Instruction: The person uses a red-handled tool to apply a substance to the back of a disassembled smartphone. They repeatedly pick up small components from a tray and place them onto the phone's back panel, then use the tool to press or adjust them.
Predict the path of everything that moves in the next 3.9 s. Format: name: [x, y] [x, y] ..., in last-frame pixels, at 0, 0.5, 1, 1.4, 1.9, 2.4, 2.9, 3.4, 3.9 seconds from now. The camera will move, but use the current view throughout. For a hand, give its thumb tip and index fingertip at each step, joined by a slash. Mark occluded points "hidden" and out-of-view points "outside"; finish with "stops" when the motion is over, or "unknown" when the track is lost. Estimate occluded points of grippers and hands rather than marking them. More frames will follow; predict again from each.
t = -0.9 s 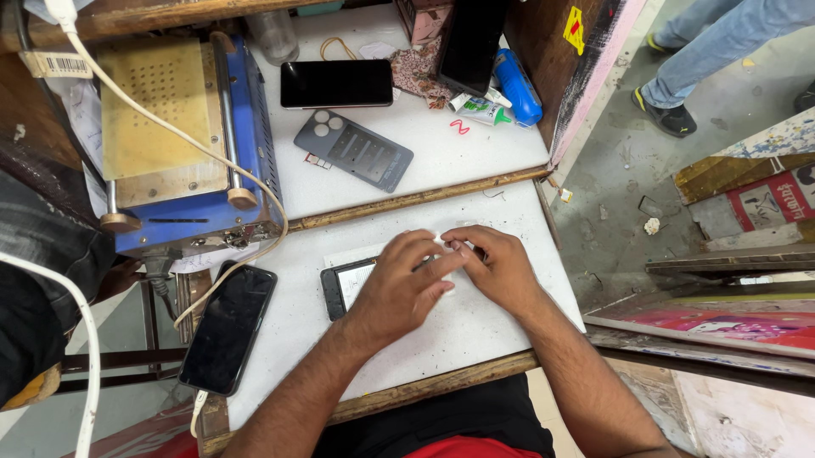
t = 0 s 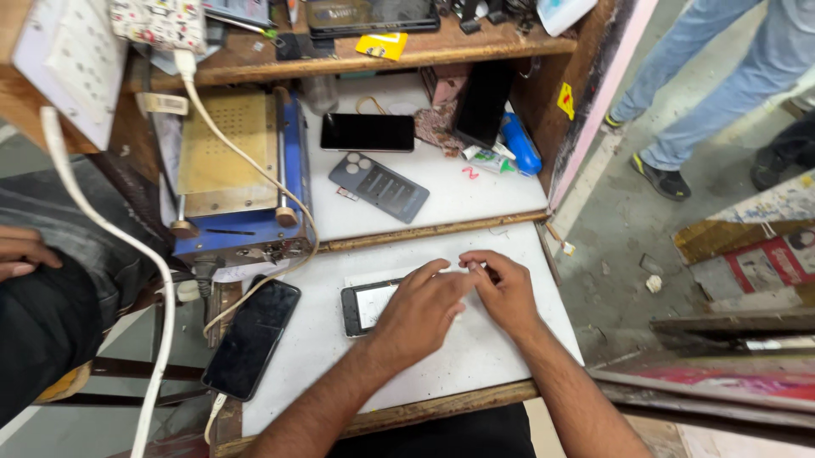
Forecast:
red-handled precision screwdriver: hidden hidden hidden hidden hidden [328, 259] [331, 265] [323, 268] [412, 262]
left hand: [462, 308]/[472, 279] [443, 299]/[472, 270] [446, 309]/[472, 279] [452, 314]/[475, 282] [452, 310]/[474, 281] [340, 263]/[302, 232] [343, 270]/[306, 239] [338, 273]/[294, 245] [411, 267]/[403, 237]
right hand: [474, 265]/[466, 256] [463, 274]/[456, 263] [450, 298]/[445, 287] [450, 306]/[447, 287] [457, 292]/[445, 277] [393, 203]/[387, 196] [382, 210]/[381, 205] [471, 204]/[471, 215] [428, 282]/[426, 275]

